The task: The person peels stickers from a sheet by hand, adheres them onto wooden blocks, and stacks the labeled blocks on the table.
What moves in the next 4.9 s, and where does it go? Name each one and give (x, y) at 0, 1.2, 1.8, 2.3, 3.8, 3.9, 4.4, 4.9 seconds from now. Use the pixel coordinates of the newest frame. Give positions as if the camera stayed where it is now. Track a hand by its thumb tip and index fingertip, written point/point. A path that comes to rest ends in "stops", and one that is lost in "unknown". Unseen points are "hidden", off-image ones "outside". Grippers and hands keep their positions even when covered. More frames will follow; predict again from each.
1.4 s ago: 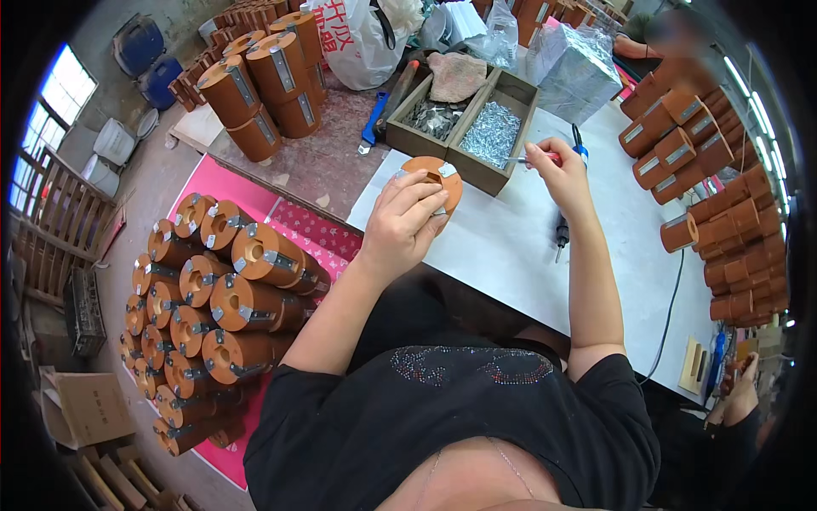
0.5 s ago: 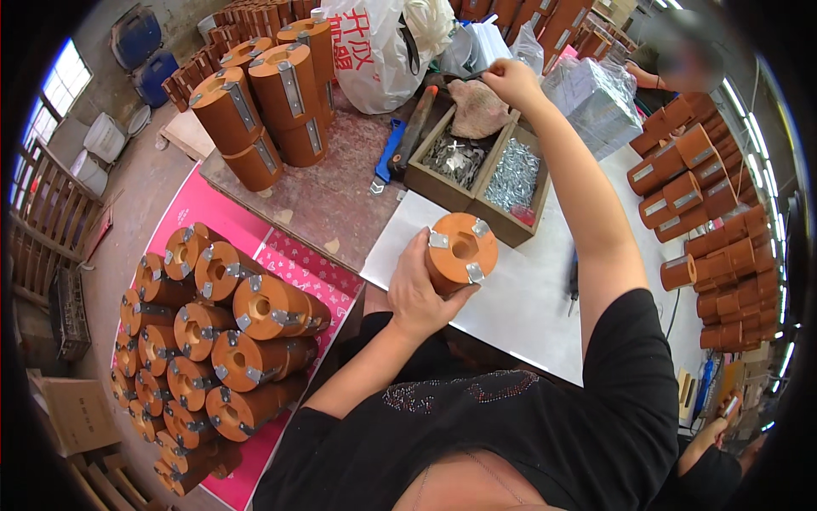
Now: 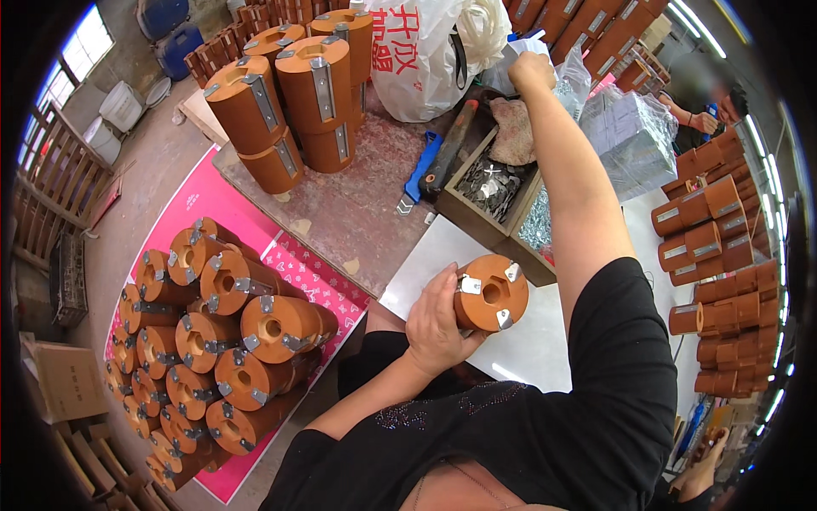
green sticker sheet: hidden (545, 296) (508, 337) (512, 333) (525, 339) stops
left hand: (486, 319)/(452, 273) (480, 310)/(431, 265) (476, 374)/(476, 366) (482, 374)/(484, 366) (496, 369)/(493, 365) (498, 371)/(495, 366) (499, 376)/(499, 371) (500, 378)/(499, 372)
right hand: (518, 68)/(526, 62) (570, 337)/(579, 341) (498, 387)/(509, 366) (496, 379)/(497, 369) (513, 381)/(513, 375) (512, 380)/(513, 376) (515, 386)/(519, 385) (519, 386)/(520, 381)

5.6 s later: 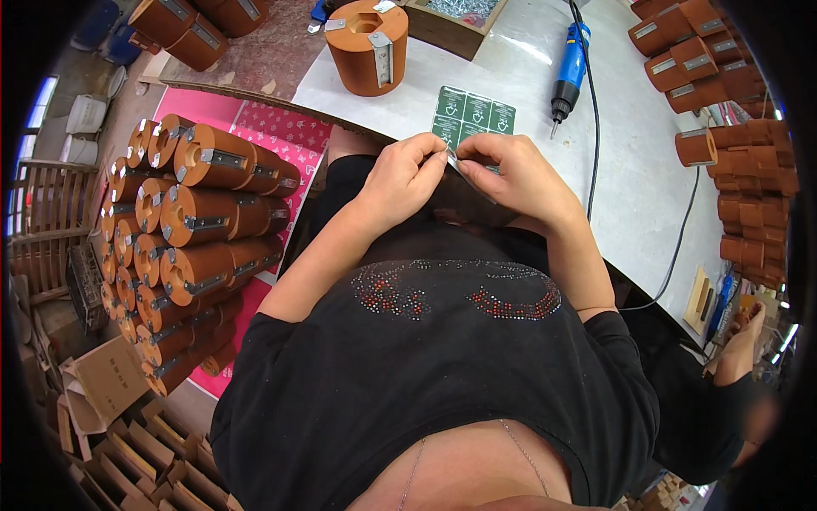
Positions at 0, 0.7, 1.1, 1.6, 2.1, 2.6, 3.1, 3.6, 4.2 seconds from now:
green sticker sheet: (472, 119) (474, 118) (476, 119) (480, 118) (488, 139) (493, 137) (486, 147) stops
single green sticker: hidden hidden hidden (454, 154) (491, 106) (530, 90) (526, 76) (449, 113) (455, 133)
left hand: (440, 154)/(442, 157) (440, 153)/(442, 155) (456, 167)/(449, 163) (450, 161)/(447, 161) (445, 152)/(441, 155) (434, 155)/(431, 161) (427, 137)/(411, 144) (438, 109)/(453, 111) (460, 151)/(460, 141)
right hand: (466, 162)/(462, 154) (468, 160)/(462, 153) (468, 164)/(460, 154) (473, 158)/(463, 148) (504, 97)/(498, 97) (545, 81)/(539, 83) (553, 82)/(540, 75) (474, 139)/(474, 118) (464, 126)/(467, 115)

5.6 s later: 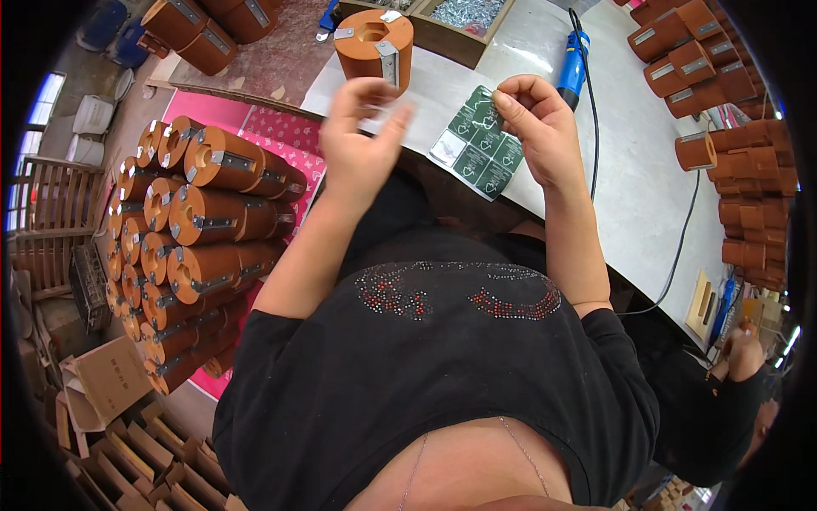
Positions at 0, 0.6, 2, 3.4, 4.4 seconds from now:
single green sticker: (495, 102) (462, 172) hidden hidden hidden
left hand: (401, 103)/(365, 76) (452, 168)/(444, 169) (454, 169)/(454, 159) (441, 210)/(446, 206) (462, 186)/(464, 184)
right hand: (498, 95)/(497, 88) (468, 179)/(470, 167) (470, 232)/(465, 233) (505, 194)/(507, 181) (479, 191)/(485, 182)

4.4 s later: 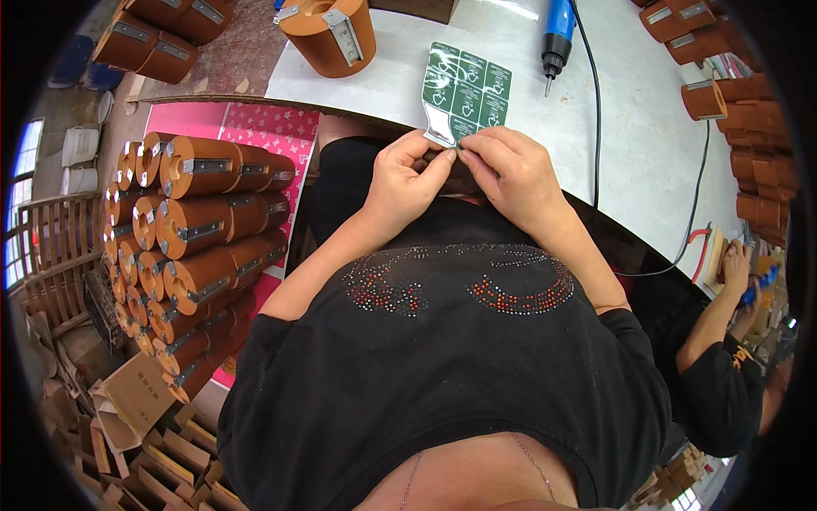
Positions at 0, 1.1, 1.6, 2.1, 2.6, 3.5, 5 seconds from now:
green sticker sheet: (465, 96) (456, 84) (454, 88) (452, 89) (448, 89) (457, 106) (456, 105)
left hand: (449, 152)/(452, 149) (438, 142)/(448, 135) (442, 140)/(452, 127) (448, 143)/(454, 135) (450, 137)/(459, 136) (441, 131)/(446, 113) (437, 123)/(449, 115)
right hand: (468, 156)/(473, 145) (459, 146)/(469, 125) (468, 146)/(474, 139) (464, 156)/(467, 145) (471, 164)/(475, 137) (497, 140)/(492, 111) (505, 115)/(494, 105)

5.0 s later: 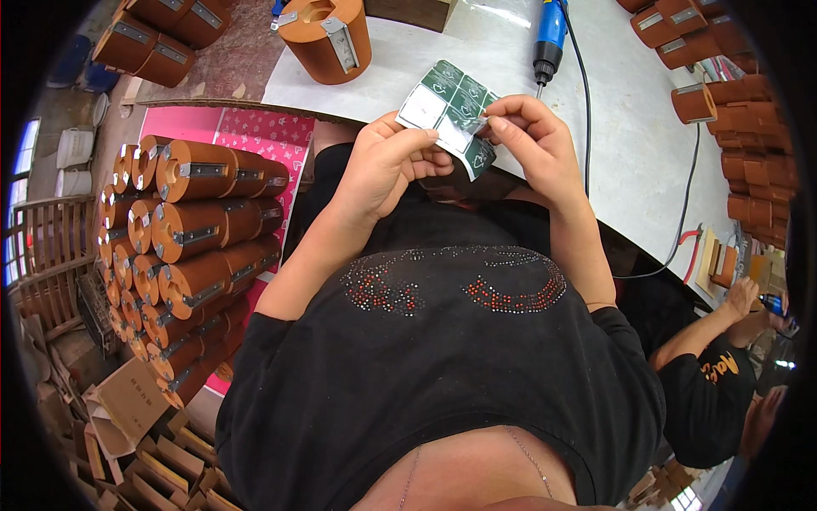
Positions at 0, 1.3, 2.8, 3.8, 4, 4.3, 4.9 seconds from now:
green sticker sheet: (449, 112) (454, 105) (455, 110) (414, 101) (430, 100) (418, 95) (420, 98)
left hand: (430, 130)/(442, 122) (417, 129)/(426, 113) (445, 150)/(453, 153) (454, 150)/(458, 145) stops
right hand: (496, 122)/(486, 112) (477, 141)/(474, 127) (482, 148)/(478, 151) (476, 156)/(478, 141) (480, 153)/(481, 139) (470, 157)/(472, 140) (478, 159)/(472, 142)

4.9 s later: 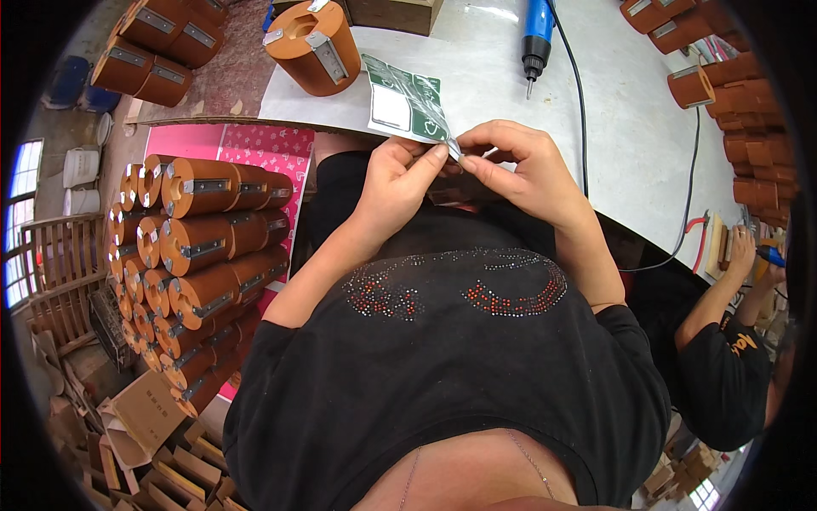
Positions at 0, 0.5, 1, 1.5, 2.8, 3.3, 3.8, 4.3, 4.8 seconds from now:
green sticker sheet: (408, 103) (412, 103) (425, 101) (426, 98) (425, 109) (407, 100) (441, 84) (443, 72) (414, 85)
left hand: (442, 148)/(452, 144) (444, 147)/(455, 143) (436, 139)/(454, 137) (453, 154)/(456, 145) (446, 161)/(461, 146) (402, 139)/(416, 117) (383, 126)/(406, 101) (433, 130)/(439, 125) (442, 139)/(442, 128)
right hand: (470, 160)/(463, 144) (476, 158)/(467, 146) (475, 163)/(464, 147) (472, 153)/(466, 141) (475, 158)/(465, 136) (536, 148)/(533, 156) (502, 126)/(493, 97) (516, 97)/(534, 75) (463, 142)/(466, 132)

